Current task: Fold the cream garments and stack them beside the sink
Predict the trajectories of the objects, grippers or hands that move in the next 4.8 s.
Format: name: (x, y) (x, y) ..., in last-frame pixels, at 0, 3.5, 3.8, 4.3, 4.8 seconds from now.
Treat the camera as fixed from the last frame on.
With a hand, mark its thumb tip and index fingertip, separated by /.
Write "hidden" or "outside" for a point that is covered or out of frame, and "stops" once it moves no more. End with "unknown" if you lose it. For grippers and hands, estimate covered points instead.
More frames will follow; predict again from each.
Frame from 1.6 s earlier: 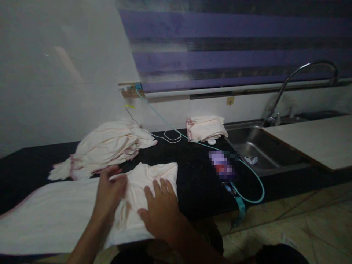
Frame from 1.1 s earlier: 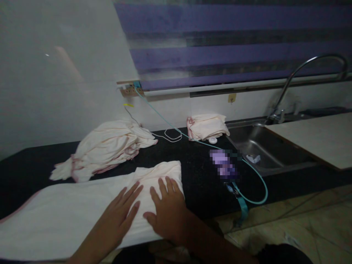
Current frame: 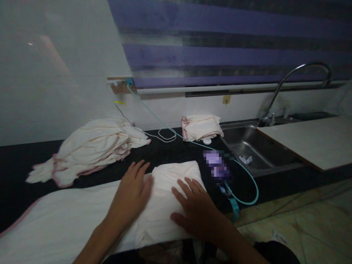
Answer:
cream garment with pink trim: (118, 213) (137, 201) stops
right hand: (172, 219)/(173, 190) (156, 192)/(160, 176) (164, 193)/(166, 178) (165, 201)/(166, 185) (145, 183)/(155, 167)

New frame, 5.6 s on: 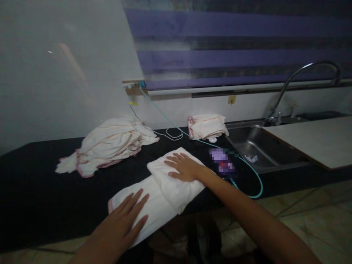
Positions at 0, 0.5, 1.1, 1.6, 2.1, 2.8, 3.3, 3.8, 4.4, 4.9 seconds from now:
cream garment with pink trim: (162, 191) (171, 183) (178, 189) (178, 188) (181, 188) (180, 187) (181, 175) (182, 175) (182, 173) (181, 176)
left hand: (141, 222)/(150, 198) (125, 224)/(143, 199) (135, 234)/(172, 224) (159, 216)/(168, 211) (155, 213)/(179, 198) (162, 213)/(164, 202) (172, 168)/(165, 165) (165, 170)/(160, 158) (168, 200)/(177, 176) (173, 202)/(182, 183)
right hand: (168, 174)/(166, 164) (155, 223)/(156, 194) (191, 225)/(181, 217) (196, 217)/(185, 208) (194, 216)/(182, 208) (202, 212)/(194, 205) (194, 178)/(192, 175) (201, 168)/(196, 159) (175, 207)/(180, 182) (183, 196)/(180, 187)

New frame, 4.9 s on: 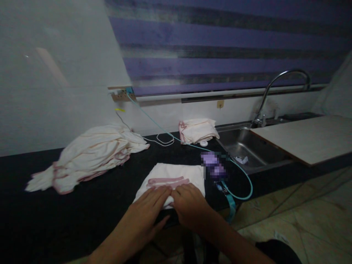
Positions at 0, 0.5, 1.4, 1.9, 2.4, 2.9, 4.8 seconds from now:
cream garment with pink trim: (172, 183) (173, 192) (172, 205) (191, 161) (195, 124) stops
left hand: (163, 213)/(173, 192) (167, 211)/(177, 201) (152, 210)/(152, 203) (179, 148)/(181, 146) (189, 117)/(185, 116) (195, 127)/(196, 127) (198, 136)/(200, 131)
right hand: (174, 206)/(170, 196) (175, 207)/(170, 203) unknown

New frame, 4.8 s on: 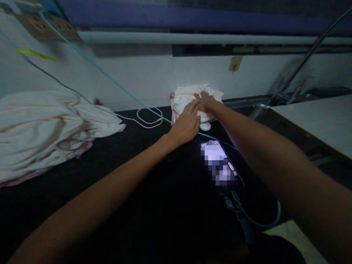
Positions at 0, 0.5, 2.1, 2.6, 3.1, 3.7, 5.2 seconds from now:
cream garment with pink trim: hidden hidden outside outside (87, 180) (91, 180) (116, 148)
left hand: (199, 117)/(202, 107) (161, 150)/(143, 161) (37, 130)/outside outside (132, 138)/(130, 146) (138, 146)/(138, 157) (129, 162)/(134, 141)

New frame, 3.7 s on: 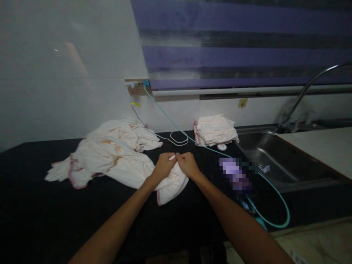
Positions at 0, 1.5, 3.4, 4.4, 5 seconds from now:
cream garment with pink trim: (151, 175) (167, 155) (156, 183) (158, 184) (148, 176)
left hand: (179, 156)/(176, 164) (174, 165)/(175, 153) (184, 155)/(180, 150) (174, 151)/(172, 162) (156, 144)/(155, 155)
right hand: (177, 154)/(181, 165) (179, 151)/(182, 147) (182, 144)/(174, 149) (180, 149)/(182, 159) (165, 164)/(167, 161)

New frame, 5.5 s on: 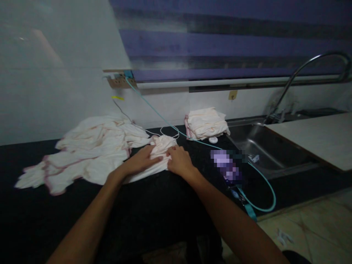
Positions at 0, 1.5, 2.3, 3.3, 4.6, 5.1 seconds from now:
cream garment with pink trim: (146, 161) (149, 172) (147, 172) (160, 158) (162, 175) (161, 177)
left hand: (159, 157)/(158, 150) (156, 148)/(153, 135) (152, 149)/(148, 144) (175, 161)/(174, 157) (196, 219)/(202, 209) (202, 223)/(219, 212)
right hand: (170, 161)/(167, 156) (168, 145)/(172, 146) (171, 161)/(171, 148) (206, 135)/(208, 132) (193, 147)/(190, 140) (191, 145)/(192, 140)

